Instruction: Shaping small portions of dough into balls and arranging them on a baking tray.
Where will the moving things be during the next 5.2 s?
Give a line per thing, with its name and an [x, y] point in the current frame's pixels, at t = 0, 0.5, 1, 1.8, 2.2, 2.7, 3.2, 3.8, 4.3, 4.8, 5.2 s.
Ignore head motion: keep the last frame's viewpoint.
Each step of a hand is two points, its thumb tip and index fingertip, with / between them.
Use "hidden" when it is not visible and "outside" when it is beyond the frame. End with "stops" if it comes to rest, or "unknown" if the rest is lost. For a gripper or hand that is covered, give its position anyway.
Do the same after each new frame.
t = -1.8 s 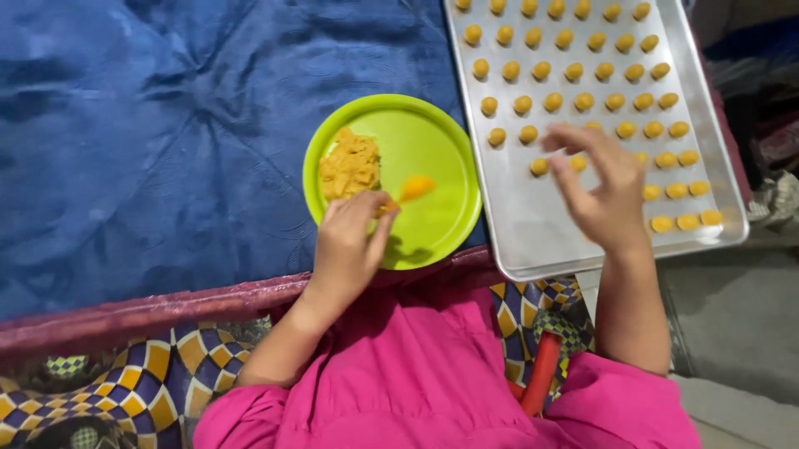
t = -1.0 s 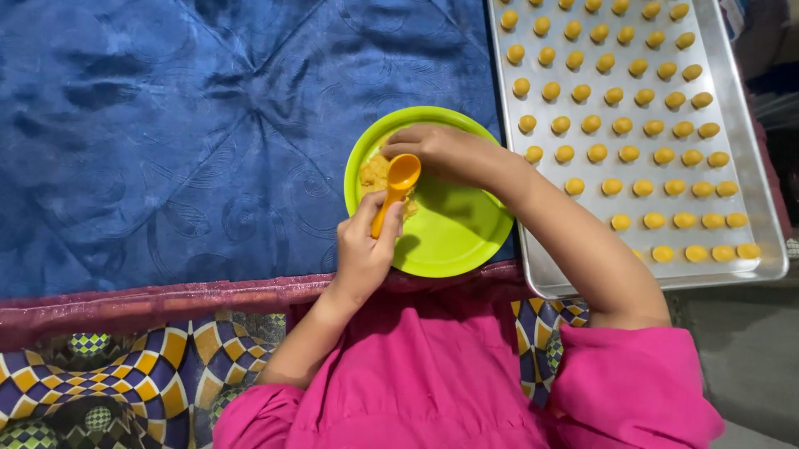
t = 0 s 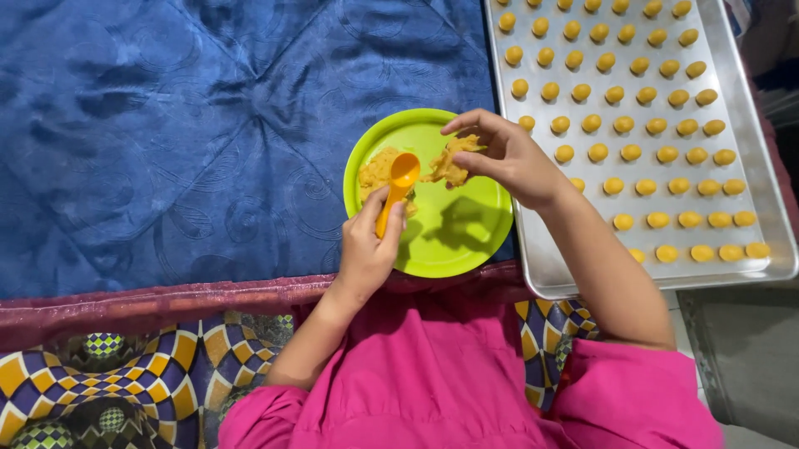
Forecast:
orange measuring spoon: [396, 192] [406, 208] [421, 211] [423, 213] [411, 201] [417, 199] [424, 206] [424, 205] [423, 203] [438, 209] [466, 245]
small yellow dough ball: [454, 160] [430, 176] [440, 184] [428, 179] [422, 177] [417, 173] [423, 180] [425, 175] [422, 173] [446, 198] [467, 219]
small piece of yellow dough: hidden hidden hidden hidden [446, 152] [449, 159] hidden hidden hidden hidden [424, 183]
left hand: [398, 204]/[405, 191] [406, 214]/[412, 196] [416, 222]/[423, 202] [415, 226]/[420, 204] [405, 213]/[413, 194] [402, 214]/[412, 193] [410, 215]/[419, 194] [407, 214]/[415, 192] [406, 211]/[414, 192] [417, 221]/[423, 200] [438, 241]/[433, 215]
right hand: [457, 158]/[447, 127] [434, 193]/[420, 152] [431, 193]/[416, 176] [424, 179]/[417, 181] [450, 159]/[433, 146] [451, 152]/[434, 154] [417, 203]/[412, 159] [445, 172]/[424, 147] [436, 181]/[422, 150] [440, 171]/[431, 155] [463, 216]/[466, 207]

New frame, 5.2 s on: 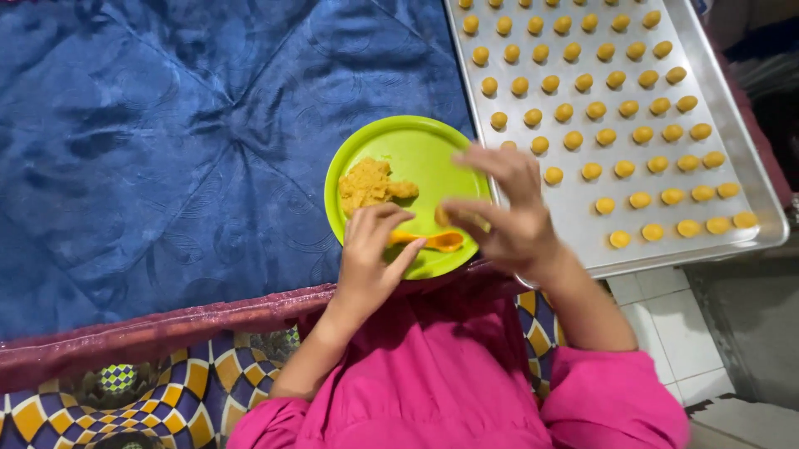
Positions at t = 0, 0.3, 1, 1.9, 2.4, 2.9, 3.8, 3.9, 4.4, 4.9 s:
orange measuring spoon: [424, 239] [396, 235] stops
small yellow dough ball: [444, 216] [375, 246] hidden hidden hidden hidden hidden hidden hidden hidden
left hand: [424, 240]/[415, 216] [394, 232]/[401, 205] [427, 253]/[462, 200] [417, 269]/[438, 216] [367, 215]/[419, 182] [422, 256]/[446, 212] [407, 218]/[435, 189] [436, 235]/[444, 184] [431, 210]/[457, 198] [443, 247]/[453, 201]
right hand: [440, 213]/[442, 204] [410, 248]/[406, 248] [380, 334]/[339, 253] [387, 323]/[351, 251] [383, 370]/[324, 295] [390, 291]/[364, 229] [393, 317]/[369, 214] [405, 331]/[356, 242] [414, 290]/[404, 186] [410, 289]/[392, 212]

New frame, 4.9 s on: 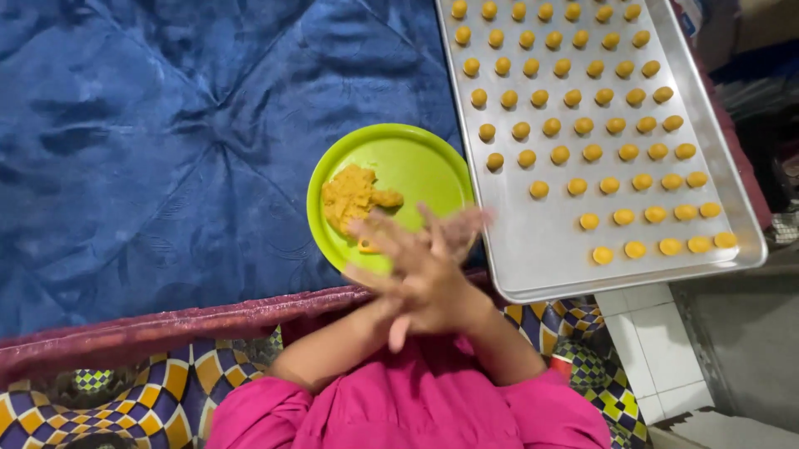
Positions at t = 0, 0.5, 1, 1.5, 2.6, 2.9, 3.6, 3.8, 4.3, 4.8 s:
small yellow dough ball: hidden hidden [414, 260] [450, 270] [426, 298] [430, 300] [438, 305] [434, 299] [429, 291] [440, 287]
left hand: [430, 257]/[440, 211] [429, 252]/[449, 229] [407, 215]/[437, 199] [445, 273]/[458, 250] [429, 300]/[444, 269] [427, 300]/[448, 272] [427, 314]/[450, 286] [430, 311]/[451, 282] [431, 302]/[438, 275] [460, 297]/[450, 270]
right hand: [396, 298]/[381, 221] [401, 322]/[386, 235] [410, 282]/[410, 243] [428, 282]/[443, 245] [413, 299]/[446, 278] [410, 324]/[448, 273] [419, 330]/[445, 276] [413, 325]/[443, 284] [415, 305]/[433, 285] [445, 302]/[454, 259]

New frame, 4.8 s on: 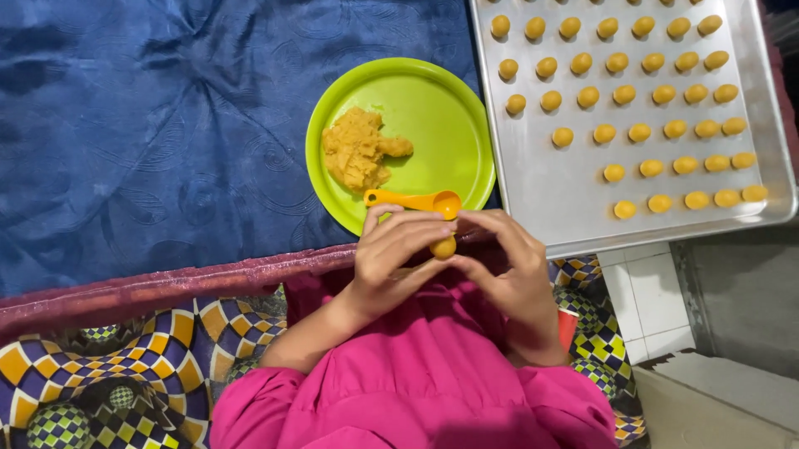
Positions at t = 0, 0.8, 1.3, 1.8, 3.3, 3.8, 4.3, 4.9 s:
small yellow dough ball: [442, 246] [602, 169] [575, 170] stops
left hand: [463, 256]/[453, 227] [493, 223]/[489, 170] [486, 220]/[488, 181] [486, 218]/[490, 190] [479, 213]/[488, 195] [479, 213]/[487, 197] [479, 212]/[487, 195] [420, 204]/[417, 191]
right hand: [447, 262]/[458, 214] [595, 173]/[605, 158] [562, 181]/[577, 151] [563, 149]/[557, 128] [615, 176]/[624, 156] [636, 150]/[626, 121] [634, 158]/[632, 131] [538, 219]/[523, 194]

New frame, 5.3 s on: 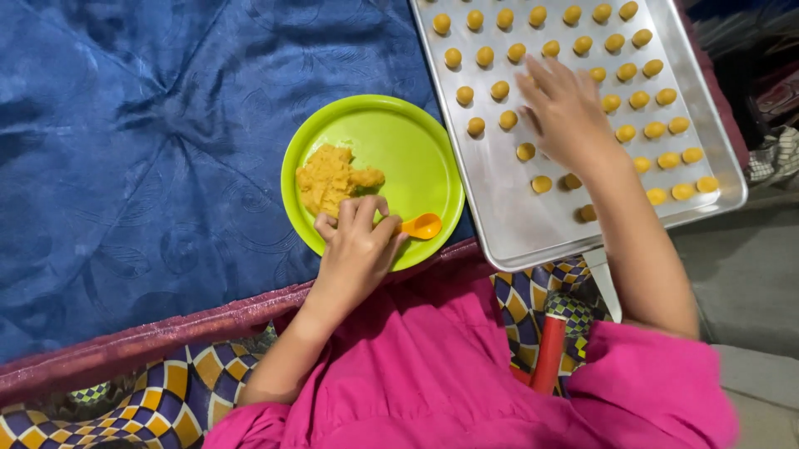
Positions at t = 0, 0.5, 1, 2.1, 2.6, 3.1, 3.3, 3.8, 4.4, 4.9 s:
orange measuring spoon: [406, 227] [404, 226] [403, 226] [386, 219] [322, 218] [324, 216] [318, 213] [334, 207] [363, 219] [361, 218]
small piece of yellow dough: [368, 178] [368, 178] [368, 178] [368, 178] [368, 178] [365, 158] [381, 145] [368, 182] [391, 188] [385, 187]
left hand: [402, 235]/[394, 226] [402, 233]/[394, 227] [401, 231]/[392, 228] [385, 222]/[383, 221] [323, 228]/[322, 216] [323, 224]/[327, 213] [322, 220]/[325, 208] [342, 210]/[343, 199] [371, 220]/[374, 211] [369, 218]/[370, 212]
right hand: [527, 111]/[520, 77] [488, 100]/[480, 64] [552, 62]/[552, 17] [546, 186]/[537, 148] [423, 183]/[400, 157] [371, 168]/[354, 145] [388, 144]/[369, 121] [384, 198]/[360, 161] [387, 206]/[370, 192] [383, 191]/[368, 188]

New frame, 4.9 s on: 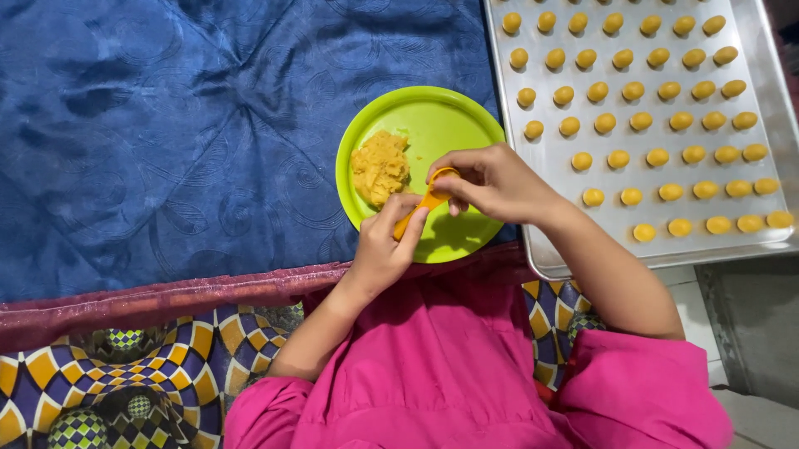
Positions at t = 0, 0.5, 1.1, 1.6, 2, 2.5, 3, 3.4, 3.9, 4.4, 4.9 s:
orange measuring spoon: [424, 205] [422, 201] [421, 200] [424, 201] [426, 206] [451, 240] stops
small piece of yellow dough: [444, 180] [442, 174] [437, 180] [453, 171] [468, 163] [391, 274] hidden hidden hidden hidden hidden
left hand: [424, 208]/[426, 203] [421, 206]/[425, 200] [415, 207]/[422, 203] [424, 206]/[426, 203] [421, 210]/[425, 206] [381, 240]/[421, 189] [426, 250]/[428, 225] [388, 216]/[447, 195] [369, 234]/[408, 172] [341, 207]/[393, 166] [398, 219]/[451, 192]
right hand: [441, 184]/[426, 180] [429, 181]/[421, 176] [437, 175]/[416, 171] [434, 177]/[431, 157] [462, 169]/[467, 125] [400, 275]/[402, 277] [361, 324]/[345, 256] [371, 343]/[320, 269] [368, 328]/[322, 250] [365, 364]/[317, 297] [365, 367]/[315, 298]

